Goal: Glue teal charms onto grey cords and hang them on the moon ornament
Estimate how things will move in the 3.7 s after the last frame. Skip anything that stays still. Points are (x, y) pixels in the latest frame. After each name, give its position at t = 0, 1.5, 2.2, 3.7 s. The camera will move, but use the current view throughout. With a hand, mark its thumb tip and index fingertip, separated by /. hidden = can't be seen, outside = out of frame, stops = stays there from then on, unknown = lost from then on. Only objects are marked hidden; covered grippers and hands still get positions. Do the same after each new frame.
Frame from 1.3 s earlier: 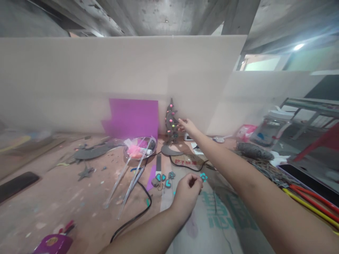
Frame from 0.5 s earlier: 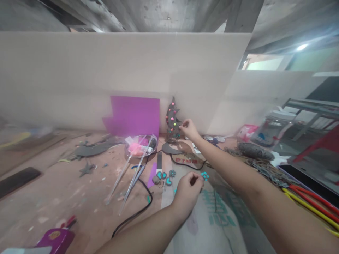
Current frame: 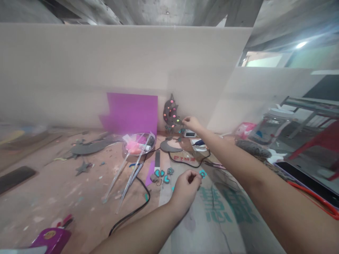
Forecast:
teal flower charm: (202, 174) (203, 174) (203, 173) (208, 204)
right hand: (180, 121)/(181, 120) (180, 134)/(180, 133) (180, 135)/(180, 137) (188, 133)/(188, 132)

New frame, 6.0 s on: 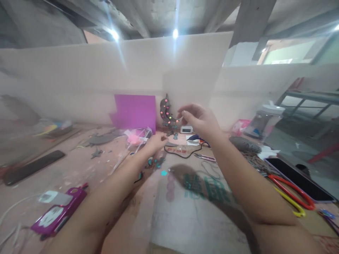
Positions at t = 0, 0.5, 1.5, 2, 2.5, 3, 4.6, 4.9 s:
left hand: (169, 140)/(168, 138) (176, 171)/(177, 172) (186, 187)/(189, 180) (186, 188)/(190, 183) (184, 188)/(189, 186) (183, 189)/(191, 185) (182, 186)/(186, 186) (179, 185)/(183, 186)
right hand: (184, 115)/(180, 115) (206, 166)/(202, 165) (205, 176)/(203, 174) (204, 178)/(202, 177) stops

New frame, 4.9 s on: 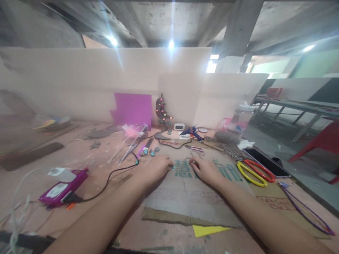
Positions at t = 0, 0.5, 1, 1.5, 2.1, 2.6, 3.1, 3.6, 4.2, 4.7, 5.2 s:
teal flower charm: hidden hidden hidden hidden (181, 164) (183, 165) (179, 155) stops
short grey cord: hidden hidden hidden hidden (192, 159) (192, 159) (187, 157) (184, 158) (185, 157) (186, 157) (182, 161)
left hand: (170, 167)/(174, 169) (172, 169)/(177, 171) (173, 168)/(175, 167) (174, 167)/(176, 164) (182, 171)/(183, 162) (182, 164)/(179, 171) (178, 155)/(176, 160) stops
right hand: (192, 163)/(190, 163) (192, 163)/(190, 164) (192, 164)/(190, 164) (193, 163)/(190, 162) (184, 169)/(183, 172) (187, 164)/(187, 168) (184, 168)/(182, 167) (185, 160)/(185, 163) (187, 157)/(186, 158) (189, 155)/(187, 157) (197, 137)/(198, 132)

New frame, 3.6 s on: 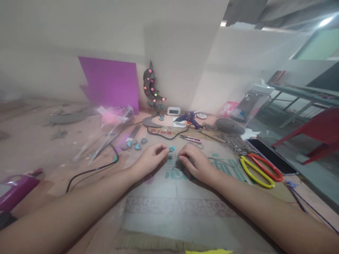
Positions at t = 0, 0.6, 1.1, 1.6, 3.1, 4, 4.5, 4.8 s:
blue hot glue gun: (188, 118) (188, 118) (188, 118) (188, 118) (199, 114) (198, 152) stops
right hand: (180, 157)/(180, 160) (182, 152)/(181, 154) (185, 151)/(183, 153) (195, 124)/(197, 118) (193, 122)/(190, 122) (188, 157)/(193, 156) stops

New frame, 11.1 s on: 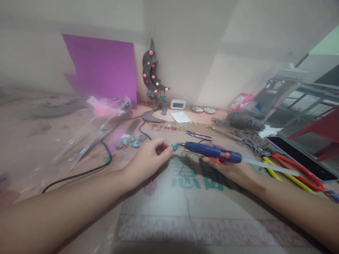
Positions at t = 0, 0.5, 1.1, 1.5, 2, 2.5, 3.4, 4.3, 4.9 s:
blue hot glue gun: (212, 152) (212, 151) (212, 153) (218, 136) (213, 130) (200, 95) (195, 108) stops
short grey cord: (185, 162) (185, 162) (185, 162) (185, 162) (185, 162) (185, 162) (185, 162) (185, 162) (188, 146)
right hand: (201, 156)/(206, 157) (200, 156)/(204, 155) (201, 157)/(205, 159) (210, 140)/(207, 148) (209, 135)/(211, 138) (197, 103)/(199, 104) (196, 141)/(189, 138) (196, 138)/(192, 131) (192, 143)/(190, 146)

